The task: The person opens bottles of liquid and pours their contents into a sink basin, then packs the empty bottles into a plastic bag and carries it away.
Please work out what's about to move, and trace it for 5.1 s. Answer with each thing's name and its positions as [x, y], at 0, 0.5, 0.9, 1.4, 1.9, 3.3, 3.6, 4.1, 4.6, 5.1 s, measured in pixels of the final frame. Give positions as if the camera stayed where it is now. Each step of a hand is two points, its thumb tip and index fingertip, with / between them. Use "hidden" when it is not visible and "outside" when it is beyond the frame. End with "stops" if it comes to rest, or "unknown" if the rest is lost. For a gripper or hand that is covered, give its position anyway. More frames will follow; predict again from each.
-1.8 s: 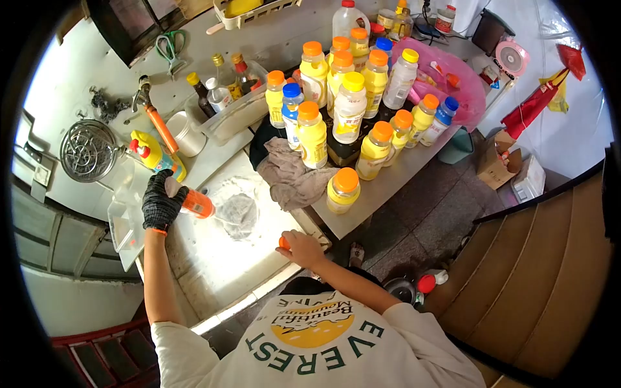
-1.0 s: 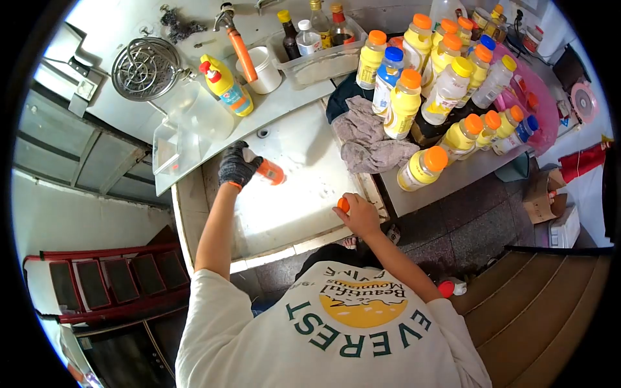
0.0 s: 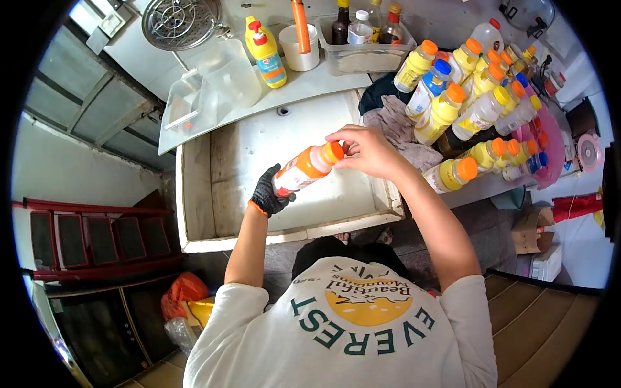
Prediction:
orange-label clear bottle: [304, 169] [307, 166] [317, 164] [338, 147] [570, 120] hidden hidden hidden hidden hidden
orange bottle cap: [334, 151] [348, 154] [365, 156] hidden hidden hidden hidden hidden hidden hidden
orange-label clear bottle: hidden hidden hidden hidden hidden [534, 139] [542, 131] [545, 122] [549, 130] [583, 128]
orange bottle cap: hidden hidden hidden hidden hidden hidden hidden [553, 118] [574, 125] hidden
left hand: [276, 164]/[293, 172] [265, 157]/[276, 161] [268, 153]/[280, 156] [266, 139]/[280, 132] [505, 133]/[500, 63] [545, 141]/[540, 116] [545, 144]/[539, 118] [547, 153]/[543, 132] [548, 156]/[545, 136] [544, 141]/[542, 102]
right hand: [339, 165]/[329, 139] [338, 164]/[349, 157] [353, 152]/[367, 151] [403, 123]/[413, 124] [597, 141]/[597, 142] [532, 146]/[531, 139] [540, 133]/[539, 131] [550, 116]/[548, 115] [565, 123]/[561, 125] unknown

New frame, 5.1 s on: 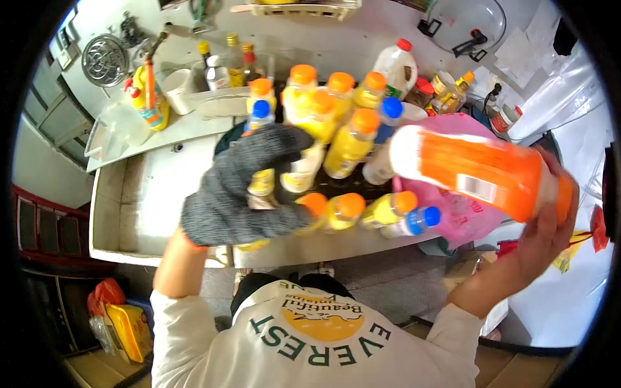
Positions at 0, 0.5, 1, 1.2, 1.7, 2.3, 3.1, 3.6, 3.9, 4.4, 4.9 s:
orange-label clear bottle: [475, 173] [135, 193] [103, 264] [91, 288] [98, 299] [131, 207] [149, 208] [179, 227] [190, 239] stops
orange bottle cap: [563, 199] [131, 164] [72, 229] [52, 264] hidden hidden [135, 192] [133, 176] [141, 209] [138, 217] [142, 205]
left hand: [298, 209]/[298, 140] [150, 228]/[145, 193] [67, 236]/[77, 220] [53, 287]/[58, 277] [59, 302]/[65, 285] [121, 177]/[119, 177] [133, 203]/[143, 184] [132, 185]/[138, 176] [140, 211]/[145, 209] [139, 209]/[143, 213] [142, 207]/[146, 205]
right hand: [548, 199]/[553, 163] [112, 240]/[130, 175] [135, 293]/[129, 271] [125, 316]/[113, 285] [119, 326]/[90, 272] [135, 223]/[149, 198] [153, 222]/[167, 209] [176, 250]/[191, 236] [188, 261]/[201, 242] [194, 250]/[198, 240] [189, 255]/[197, 237]

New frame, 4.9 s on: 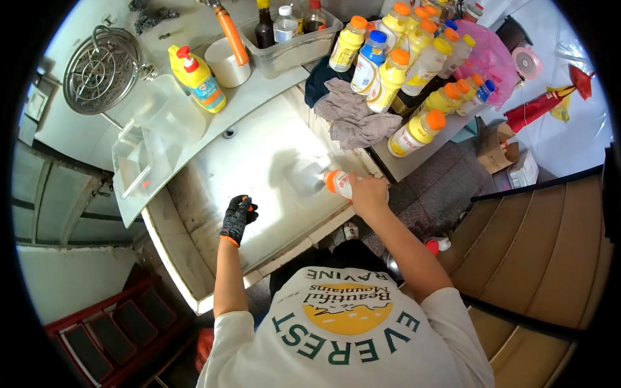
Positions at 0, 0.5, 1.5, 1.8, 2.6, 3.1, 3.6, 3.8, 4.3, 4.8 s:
orange-label clear bottle: [343, 184] [337, 175] [303, 157] [320, 178] [332, 163] [318, 173] [320, 170] [323, 197] [304, 170] [338, 203]
orange bottle cap: [245, 199] [259, 188] [248, 196] [249, 195] [247, 184] [275, 177] [280, 178] [288, 188] hidden hidden
left hand: [249, 199]/[248, 197] [263, 192]/[258, 182] [252, 202]/[248, 191] [253, 201]/[248, 189] [242, 187]/[243, 173] [276, 185]/[275, 167] [288, 190]/[281, 168] [289, 202]/[295, 177] [260, 143]/[260, 144] [305, 166]/[306, 159]
right hand: [358, 196]/[356, 174] [348, 174]/[349, 162] [312, 164]/[304, 136] [328, 180]/[328, 158] [337, 199]/[330, 172] [343, 181]/[341, 154] [354, 169]/[349, 141] [350, 219]/[327, 195] [327, 188]/[332, 161] [355, 252]/[332, 222]

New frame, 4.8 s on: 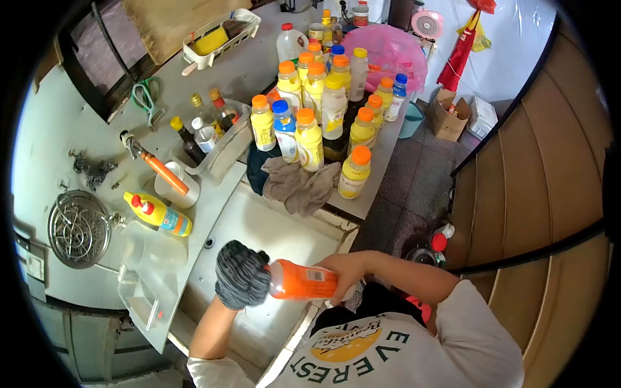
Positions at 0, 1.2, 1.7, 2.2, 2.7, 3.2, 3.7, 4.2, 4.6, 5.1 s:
orange-label clear bottle: [303, 281] [410, 40] [391, 46] [395, 39] [383, 48] [383, 48] [383, 48] hidden hidden hidden
orange bottle cap: hidden [390, 39] [379, 35] [372, 33] hidden hidden hidden hidden hidden hidden
pink plastic bag: [388, 58] [388, 58] [388, 58] [388, 58] [388, 58] [388, 58] [388, 58] [388, 58] [381, 59] [400, 38]
small yellow bottle with orange cap: [362, 128] [362, 128] [362, 128] [362, 128] [362, 128] [362, 128] hidden hidden hidden [415, 58]
small yellow bottle with orange cap: [374, 113] [374, 113] [374, 113] [374, 113] [374, 113] [374, 113] [374, 111] [373, 109] [374, 110] [403, 54]
small yellow bottle with orange cap: [383, 96] [383, 96] [383, 96] [383, 96] [383, 96] [389, 91] [416, 53] [386, 36] stops
small blue-label bottle with blue cap: [396, 98] [396, 98] [396, 98] [396, 98] [396, 98] [399, 100] [433, 74] [372, 54] [376, 48] [376, 48]
left hand: [264, 266]/[262, 261] [389, 30]/[353, 36] [355, 44]/[343, 42] [373, 25]/[362, 25] [395, 102]/[378, 91] [387, 104]/[368, 92] [388, 101]/[366, 91] [383, 98]/[367, 92] [385, 102]/[369, 95] [416, 47]/[402, 39]
right hand: [341, 306]/[314, 290] [415, 54]/[409, 38] [400, 42]/[399, 30] [408, 54]/[402, 44] [387, 57]/[379, 49] [391, 94]/[378, 80] [420, 45]/[416, 40] [379, 42]/[378, 48] [394, 56]/[394, 54] [408, 19]/[405, 22]

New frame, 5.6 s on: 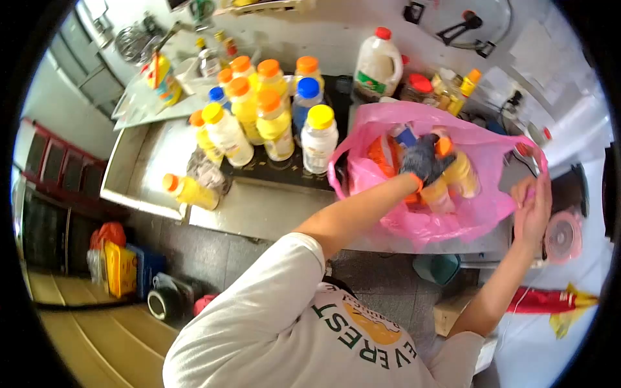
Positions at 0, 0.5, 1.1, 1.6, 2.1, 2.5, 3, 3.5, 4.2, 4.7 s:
pink plastic bag: [432, 173] [425, 179] [428, 185] [420, 183] [436, 188] [446, 193] [451, 193] [438, 185] [419, 183] [425, 185]
short yellow bottle with orange cap: [191, 191] [193, 193] [448, 173] [471, 218] stops
small yellow bottle with orange cap: [436, 194] [439, 211] [439, 211] [439, 211] [439, 211] [439, 211] hidden hidden hidden hidden
small yellow bottle with orange cap: [458, 169] [444, 168] [444, 168] [444, 168] [444, 168] [444, 168] hidden hidden hidden hidden
white bottle with yellow cap: [319, 140] [319, 140] [319, 140] [319, 140] [327, 152] [370, 126] [455, 204] stops
tall blue-label bottle with blue cap: [305, 105] [305, 105] [305, 105] [305, 105] [356, 117] [404, 132] [464, 157] [453, 165] stops
tall yellow bottle with orange cap: [275, 125] [275, 125] [275, 125] [275, 125] [275, 125] [275, 125] [275, 125] [282, 126] [421, 218] [418, 217]
left hand: [454, 161]/[434, 135] [178, 180]/[166, 174] [429, 183]/[418, 137] [325, 134]/[320, 77] [335, 120]/[331, 98] [342, 45]/[363, 31] [436, 203]/[444, 167] [286, 101]/[273, 85] [420, 230]/[431, 213] [232, 112]/[218, 98]
right hand: [542, 175]/[534, 152] [541, 184]/[533, 177] [542, 195]/[539, 170] [527, 192]/[530, 167] [531, 186]/[534, 162] [531, 184]/[535, 159] [533, 193]/[535, 170] [535, 194]/[538, 170] [523, 201]/[527, 172] [526, 203]/[534, 175]

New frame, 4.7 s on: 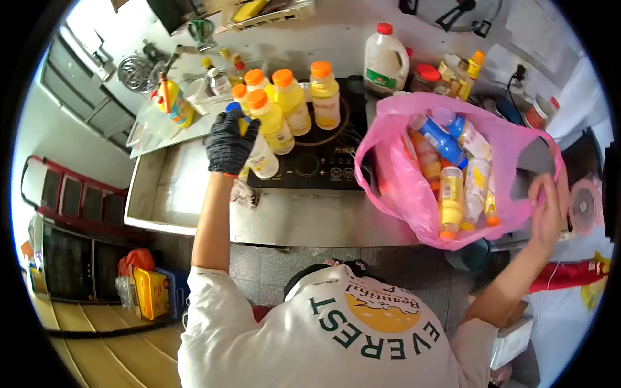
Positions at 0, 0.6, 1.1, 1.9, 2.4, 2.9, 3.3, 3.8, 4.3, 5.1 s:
pink plastic bag: [454, 170] [472, 173] [469, 173] [472, 177] [475, 194] [470, 172] [460, 171] [476, 172] [484, 189] [471, 155]
pale yellow bottle with yellow cap: [258, 152] [495, 170] [493, 190] stops
tall yellow bottle with orange cap: [325, 96] [325, 96] [325, 96] [347, 89] [513, 134] [494, 154] stops
tall yellow bottle with orange cap: [292, 102] [292, 102] [292, 102] [311, 107] [464, 156] [459, 132] stops
tall yellow bottle with orange cap: [271, 121] [271, 121] [271, 121] [271, 121] [271, 121] [271, 121] [266, 136] [268, 116] [487, 166] hidden
tall yellow bottle with orange cap: [258, 83] [258, 83] [258, 83] [258, 83] [258, 83] [258, 83] [258, 83] [288, 91] [516, 135] [466, 135]
left hand: [254, 125]/[238, 113] [469, 188]/[473, 172] [323, 77]/[296, 40] [354, 71]/[331, 55] [520, 141]/[506, 105] [409, 135]/[409, 93] [255, 95]/[248, 85] [283, 56]/[272, 47] [515, 145]/[518, 111] [302, 98]/[302, 78]
right hand: [548, 173]/[550, 145] [577, 122]/[571, 102] [571, 130]/[569, 110] [567, 138]/[568, 115] [570, 133]/[568, 112] [573, 150]/[569, 129] [566, 140]/[561, 121] [563, 136]/[557, 122] [578, 128]/[570, 118] [576, 131]/[568, 120]

